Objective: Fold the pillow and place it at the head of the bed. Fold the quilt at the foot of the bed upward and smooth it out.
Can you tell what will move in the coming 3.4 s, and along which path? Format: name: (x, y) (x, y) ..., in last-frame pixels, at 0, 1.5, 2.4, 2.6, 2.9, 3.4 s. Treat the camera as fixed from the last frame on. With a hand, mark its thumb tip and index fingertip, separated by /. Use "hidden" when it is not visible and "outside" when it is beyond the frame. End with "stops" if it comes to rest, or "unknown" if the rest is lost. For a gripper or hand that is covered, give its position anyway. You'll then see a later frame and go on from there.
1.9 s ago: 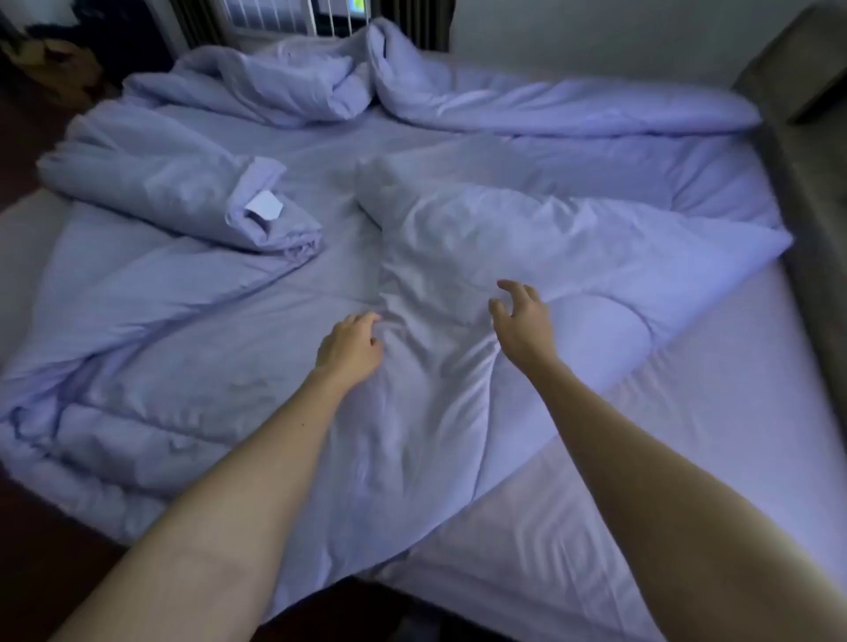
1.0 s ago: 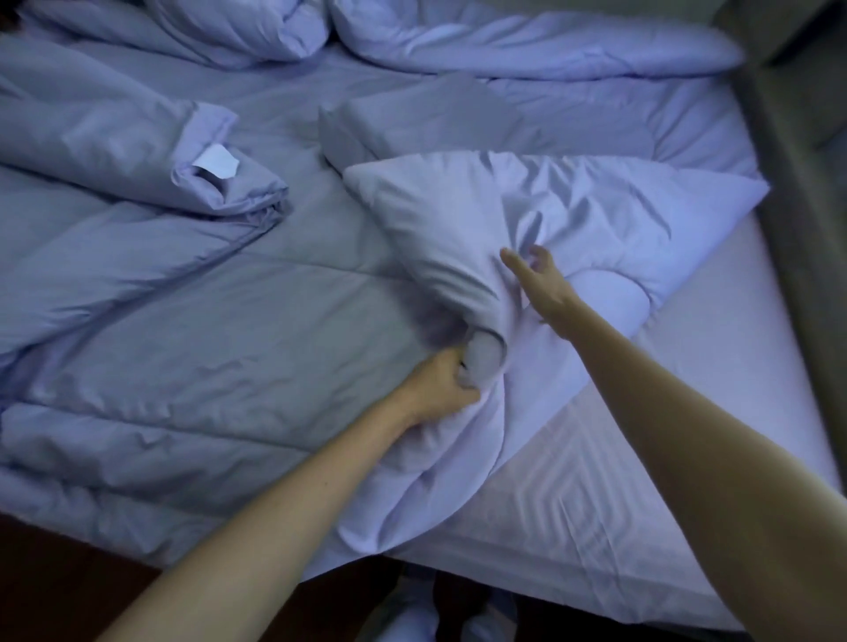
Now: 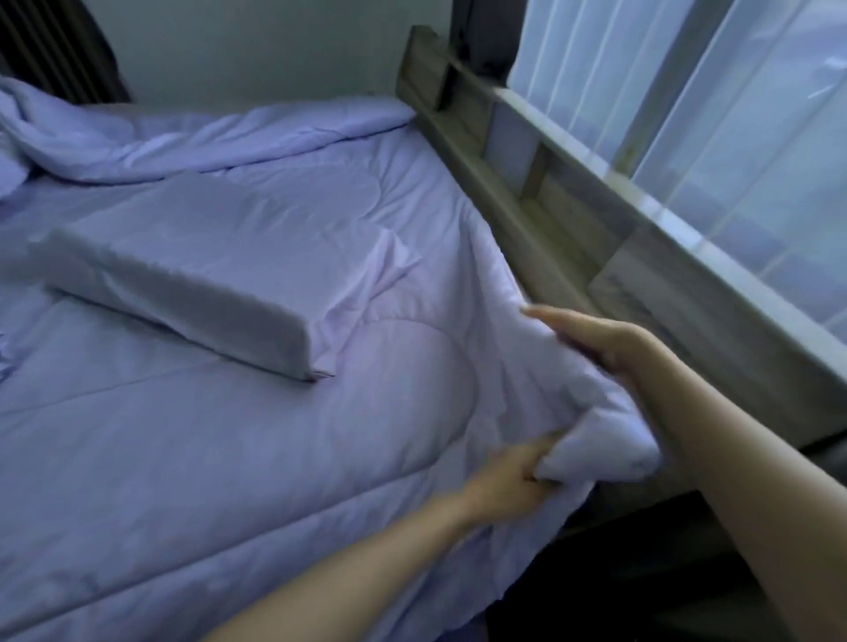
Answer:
lavender quilt: (251, 410) (159, 353) stops
left hand: (552, 474)/(560, 442) (233, 479)/(234, 470) outside unknown
right hand: (526, 335)/(526, 347) (358, 383)/(355, 358) outside outside outside outside

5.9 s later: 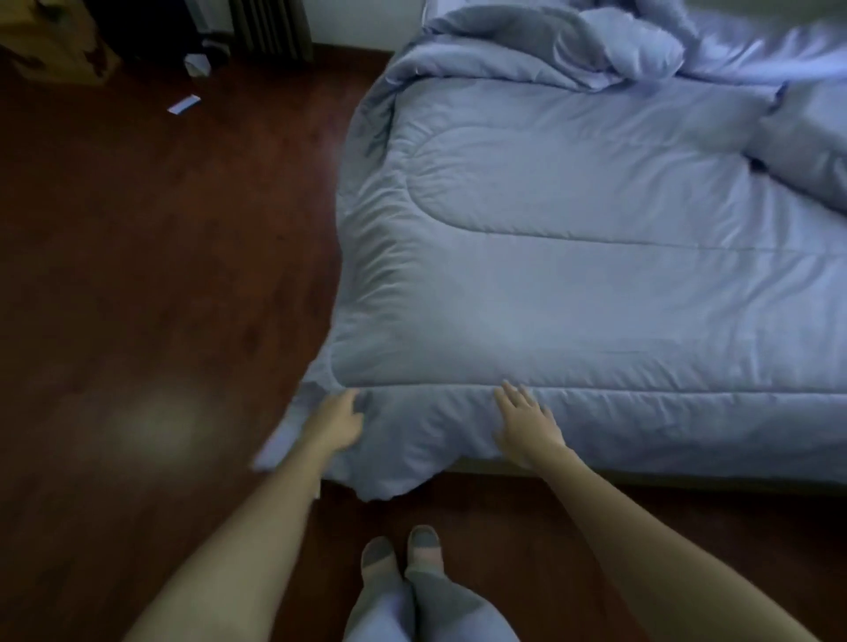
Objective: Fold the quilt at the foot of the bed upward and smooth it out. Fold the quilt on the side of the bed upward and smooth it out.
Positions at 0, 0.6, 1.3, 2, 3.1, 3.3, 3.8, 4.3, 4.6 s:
lavender quilt: (609, 238) (593, 184) (593, 184) (593, 184) (593, 184) (593, 184) (583, 198) (558, 175) (547, 138)
left hand: (363, 410)/(360, 396) (323, 87)/(340, 85) outside outside outside outside (505, 9)/(508, 16) outside outside
right hand: (499, 422)/(500, 383) (420, 91)/(395, 68) outside outside outside outside (483, 53)/(494, 80) (434, 23)/(444, 24) (425, 9)/(442, 23)

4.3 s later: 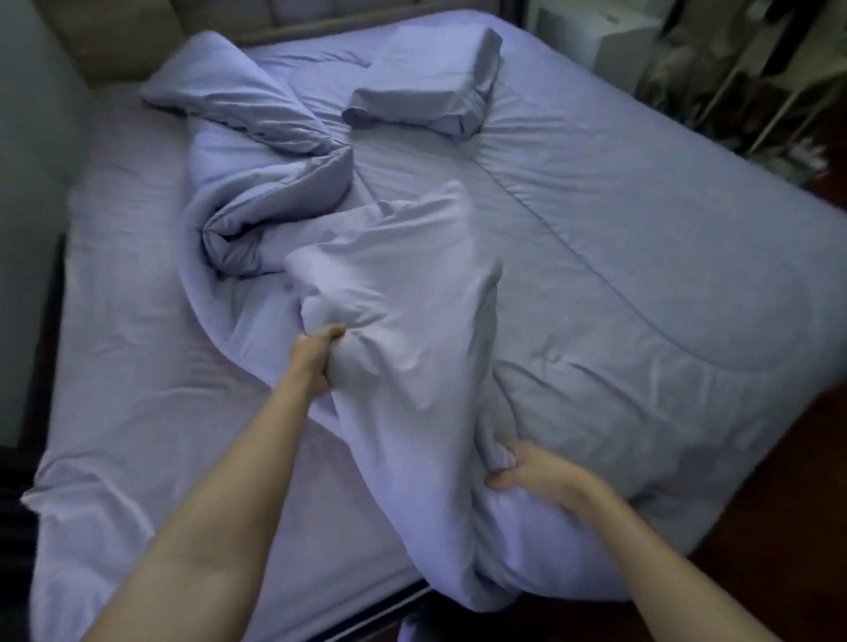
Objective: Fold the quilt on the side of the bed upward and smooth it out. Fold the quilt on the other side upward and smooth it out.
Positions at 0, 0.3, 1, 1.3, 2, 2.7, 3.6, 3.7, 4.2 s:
lavender quilt: (529, 278) (491, 296) (398, 342) (391, 338) (398, 335) (347, 327) (339, 258) stops
left hand: (341, 329)/(335, 337) (165, 429)/(188, 424) unknown
right hand: (492, 494)/(478, 473) (442, 554)/(441, 499) outside/(298, 598) (253, 627)/(305, 554) (239, 511)/(262, 464) outside/(105, 597) outside outside outside

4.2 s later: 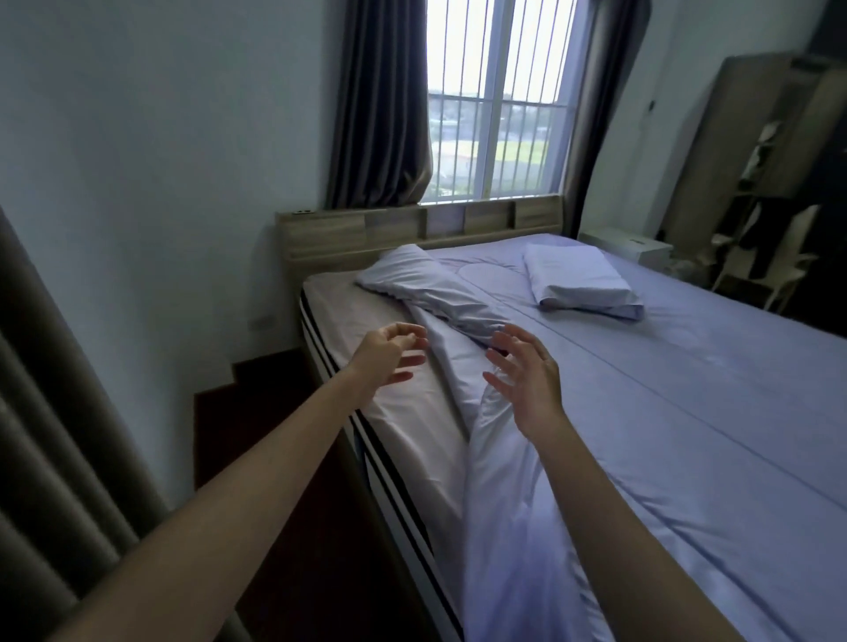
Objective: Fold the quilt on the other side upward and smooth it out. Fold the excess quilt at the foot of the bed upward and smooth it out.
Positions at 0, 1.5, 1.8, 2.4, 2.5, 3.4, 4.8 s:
lavender quilt: (648, 397) (569, 395) (512, 363) (481, 359) (467, 334) (440, 303) (436, 305)
left hand: (414, 330)/(428, 330) (450, 305)/(463, 319) (396, 278)/(408, 289) unknown
right hand: (509, 337)/(503, 323) (429, 396)/(429, 396) (358, 418)/(365, 419) (351, 415)/(369, 408) (363, 397)/(380, 392) (349, 322)/(363, 320) (352, 302)/(353, 305)

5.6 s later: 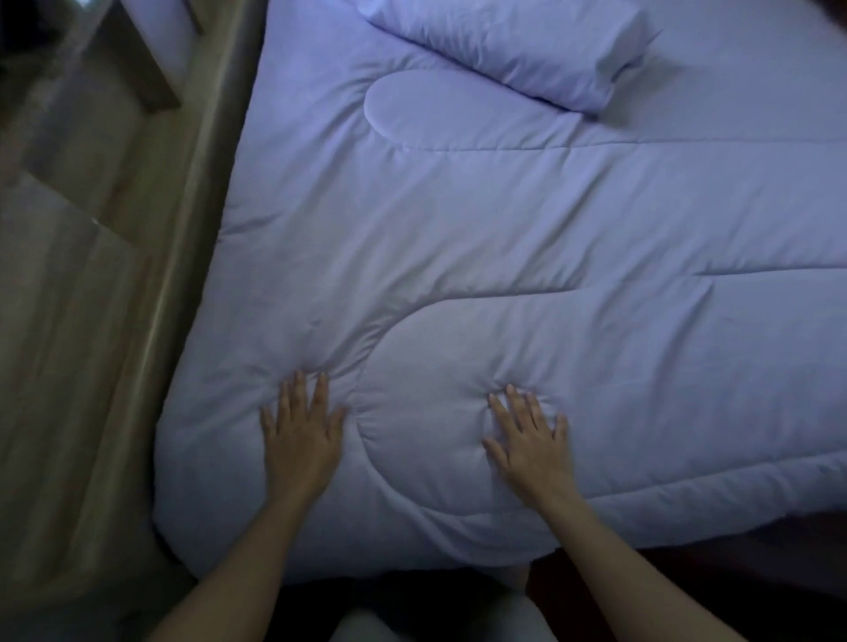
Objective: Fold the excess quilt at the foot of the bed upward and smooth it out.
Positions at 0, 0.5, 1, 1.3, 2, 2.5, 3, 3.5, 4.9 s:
left hand: (338, 410)/(317, 378) (483, 396)/(446, 369) (613, 387)/(585, 353) (558, 337)/(533, 304) (281, 465)/(234, 500) (620, 411)/(577, 386) (642, 421)/(612, 386) (774, 382)/(737, 353) outside
right hand: (491, 441)/(499, 406) (525, 374)/(528, 338) (668, 358)/(679, 333) (658, 359)/(680, 341) (453, 403)/(432, 370) (660, 319)/(654, 290) (709, 425)/(694, 388) outside outside

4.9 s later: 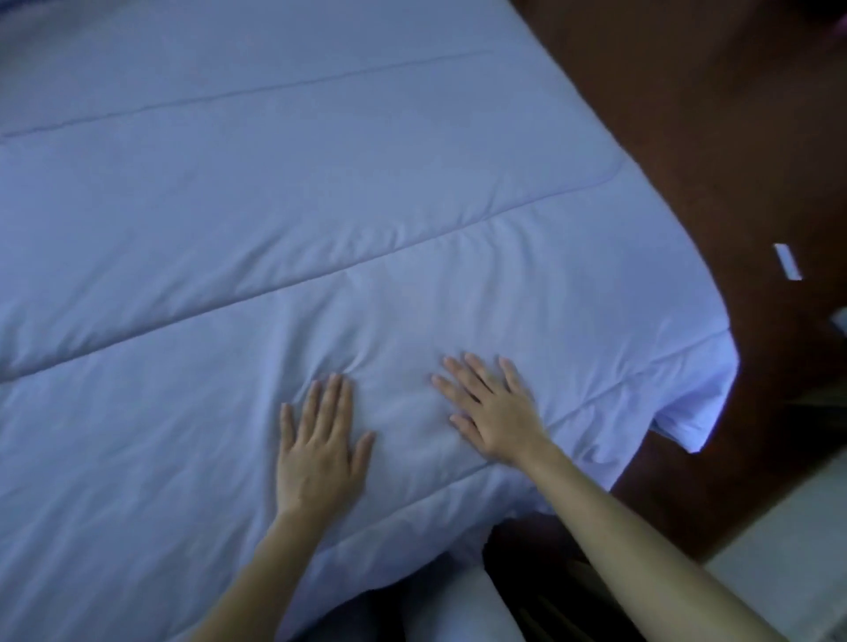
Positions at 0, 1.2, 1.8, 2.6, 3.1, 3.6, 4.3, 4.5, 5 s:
lavender quilt: (304, 252) (534, 206) (548, 238) (489, 259) (465, 242) (439, 191) (376, 195) stops
left hand: (366, 437)/(340, 390) (590, 335)/(559, 305) (616, 357)/(591, 397) (636, 411)/(619, 423) (662, 358)/(644, 395) (706, 297)/(701, 327) (659, 212)/(637, 267) (603, 160)/(586, 197) (491, 119)/(466, 132)
right hand: (455, 415)/(444, 375) (758, 261)/(753, 265) (723, 251)/(711, 246) (664, 219)/(675, 225) (632, 208)/(646, 201) (651, 178)/(654, 181) (589, 185)/(562, 183) (526, 110)/(501, 104) (465, 16)/(447, 7)

